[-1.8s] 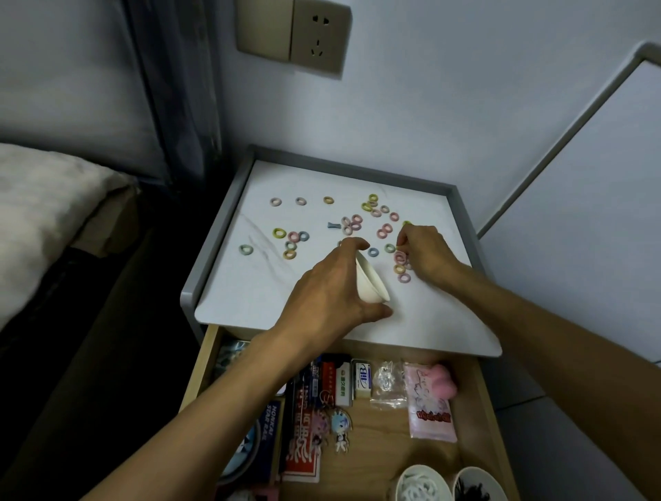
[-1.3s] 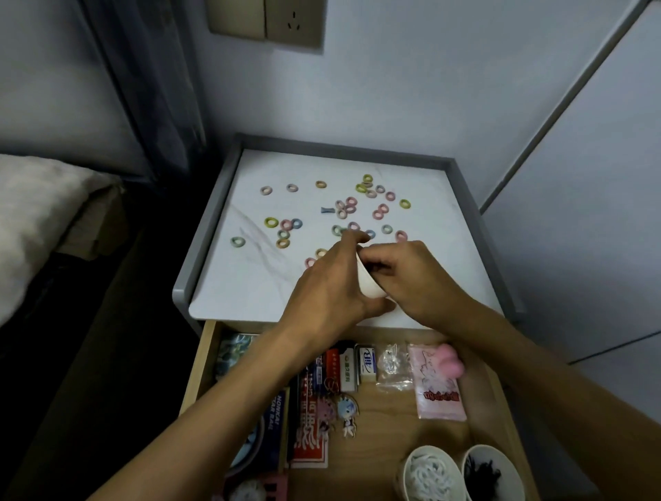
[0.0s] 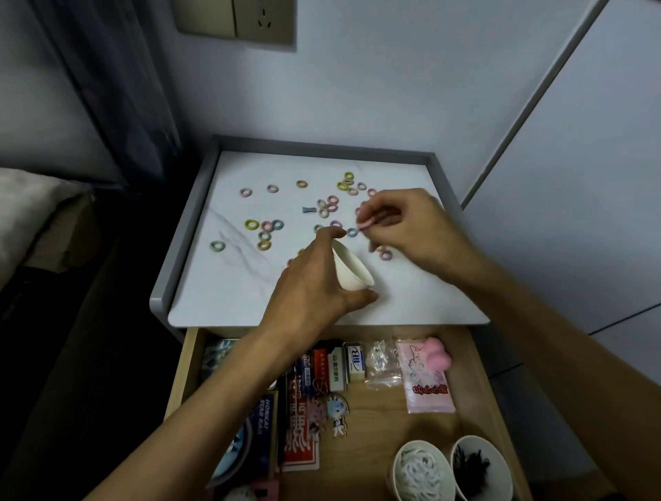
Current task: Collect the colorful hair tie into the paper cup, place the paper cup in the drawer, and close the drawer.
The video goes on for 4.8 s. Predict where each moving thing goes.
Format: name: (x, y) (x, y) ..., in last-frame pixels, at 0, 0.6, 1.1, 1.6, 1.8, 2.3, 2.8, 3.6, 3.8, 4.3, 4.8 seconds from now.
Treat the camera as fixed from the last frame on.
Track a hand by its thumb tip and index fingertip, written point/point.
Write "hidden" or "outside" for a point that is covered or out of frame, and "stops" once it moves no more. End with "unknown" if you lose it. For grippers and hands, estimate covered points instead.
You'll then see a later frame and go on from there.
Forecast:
white paper cup: (349, 270) (315, 255) (310, 254) (325, 264) (321, 258) (289, 224) (276, 216) (275, 210) (268, 206) (264, 208) (287, 215)
left hand: (379, 291)/(346, 228) (347, 276)/(306, 210) (344, 275)/(303, 209) (357, 290)/(323, 220) (353, 282)/(313, 210) (326, 241)/(275, 178) (313, 232)/(263, 174) (312, 226)/(256, 165) (308, 221)/(249, 158) (301, 219)/(245, 157) (326, 231)/(272, 167)
right hand: (362, 242)/(352, 230) (364, 262)/(374, 243) (353, 292)/(354, 281) (335, 260)/(322, 242) (343, 243)/(332, 223) (375, 191)/(379, 181) (365, 209)/(360, 211) (310, 159)/(302, 152) (344, 182)/(359, 168) (339, 195)/(337, 196) (358, 182)/(353, 177)

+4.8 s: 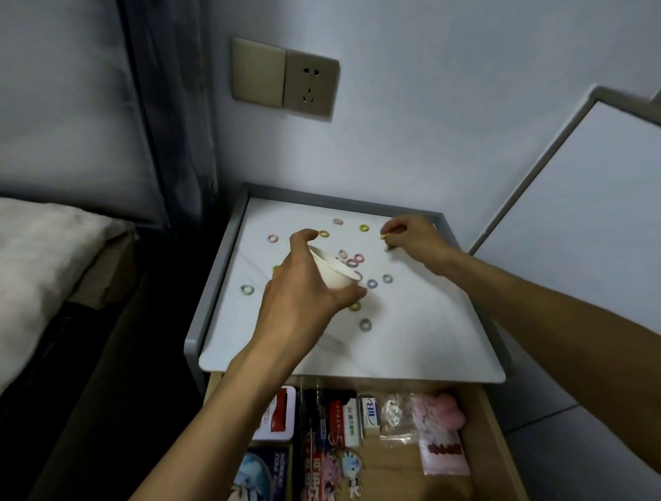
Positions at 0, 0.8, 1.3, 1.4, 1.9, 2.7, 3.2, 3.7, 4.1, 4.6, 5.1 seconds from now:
white paper cup: (333, 271) (291, 253) (294, 259) (294, 260) (319, 260) (302, 255) (327, 266) (314, 257) (302, 254) (312, 260) (307, 257)
pale green hair tie: (387, 278) (387, 278) (387, 278) (387, 278) (387, 278) (387, 278) (387, 278) (387, 278) (370, 272) hidden hidden
left hand: (369, 289)/(321, 227) (325, 265)/(272, 205) (328, 273)/(280, 215) (329, 275)/(282, 217) (348, 286)/(302, 212) (335, 276)/(287, 208) (358, 282)/(318, 216) (349, 279)/(299, 212) (335, 275)/(289, 211) (343, 283)/(301, 219) (339, 281)/(295, 215)
right hand: (383, 239)/(378, 234) (338, 217)/(350, 218) (327, 242)/(325, 239) (330, 242)/(328, 239) (337, 250)/(321, 237) (348, 263)/(342, 263) (329, 256)/(312, 252) (375, 294)/(371, 268) (358, 289)/(356, 280) (364, 249)/(363, 248) (336, 231)/(327, 226)

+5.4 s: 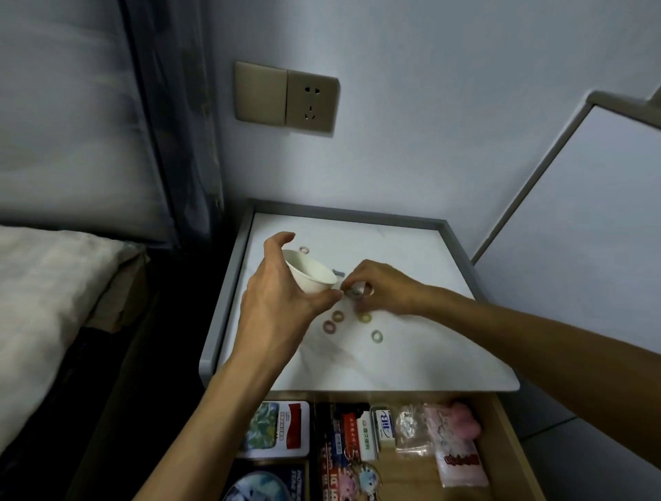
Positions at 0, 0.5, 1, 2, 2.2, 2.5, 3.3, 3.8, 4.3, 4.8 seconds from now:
white paper cup: (309, 273) (311, 275) (319, 277) (295, 275) (297, 275) (309, 282) (278, 267) (297, 279) (246, 266) (188, 253)
yellow hair tie: (365, 317) (365, 317) (365, 317) (365, 317) (365, 317) hidden hidden (346, 266) hidden hidden
pink hair tie: (329, 327) (329, 327) (329, 327) (347, 289) (351, 281) hidden hidden hidden hidden hidden
left hand: (343, 293)/(293, 229) (345, 294)/(298, 232) (351, 298)/(304, 235) (333, 290)/(280, 230) (334, 294)/(285, 233) (346, 300)/(303, 238) (313, 282)/(262, 225) (333, 298)/(288, 239) (286, 283)/(232, 226) (230, 265)/(167, 215)
right hand: (356, 308)/(343, 292) (359, 282)/(350, 281) (342, 254)/(328, 249) (350, 320)/(349, 324) (349, 284)/(347, 284) (303, 277)/(287, 268) (335, 304)/(334, 298) (337, 257)/(334, 255) (296, 224)/(288, 231) (258, 260)/(265, 259)

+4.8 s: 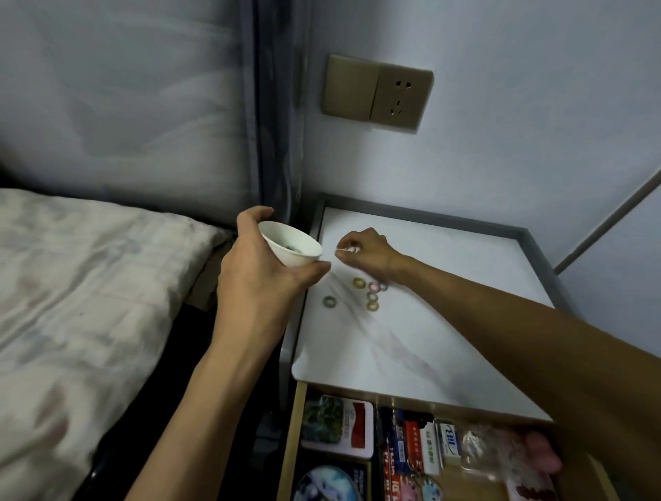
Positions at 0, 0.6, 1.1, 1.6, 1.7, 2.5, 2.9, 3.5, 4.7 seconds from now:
white paper cup: (290, 245) (298, 250) (304, 248) (338, 256) (337, 254) (345, 259) (351, 256) (330, 251) (528, 392)
pink hair tie: (374, 286) (374, 286) (374, 286) (374, 286) (374, 286) (347, 262) (333, 250) (315, 245) hidden
left hand: (330, 261)/(273, 206) (339, 264)/(280, 206) (341, 265)/(286, 208) (373, 275)/(319, 214) (372, 274)/(318, 214) (379, 278)/(325, 217) (384, 279)/(334, 217) (363, 269)/(310, 213) (540, 421)/(496, 326)
right hand: (332, 254)/(337, 254) (330, 303)/(326, 295) (341, 245)/(337, 241) (358, 224)/(343, 216) (372, 230)/(363, 224) (389, 255)/(386, 254) (353, 233)/(340, 224) (366, 305)/(359, 301) (516, 341)/(515, 320)

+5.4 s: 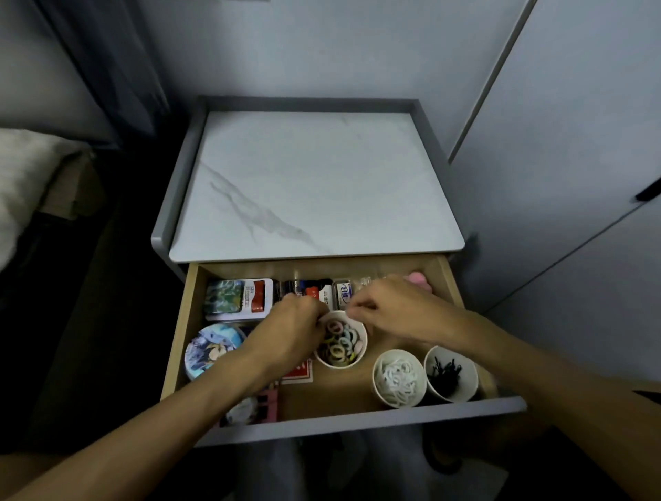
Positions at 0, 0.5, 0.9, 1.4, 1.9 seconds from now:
white paper cup: (340, 340) (345, 384) stops
wooden drawer with gray front: (328, 349) (328, 349) (328, 349) (326, 342) (325, 308)
left hand: (322, 321)/(325, 329) (332, 361)/(338, 357) (331, 347)/(336, 331) (293, 315)/(295, 302) (282, 287)/(275, 268)
right hand: (345, 303)/(348, 315) (358, 332)/(351, 326) (356, 418)/(329, 353) (353, 432)/(336, 373) (343, 341)/(347, 315)

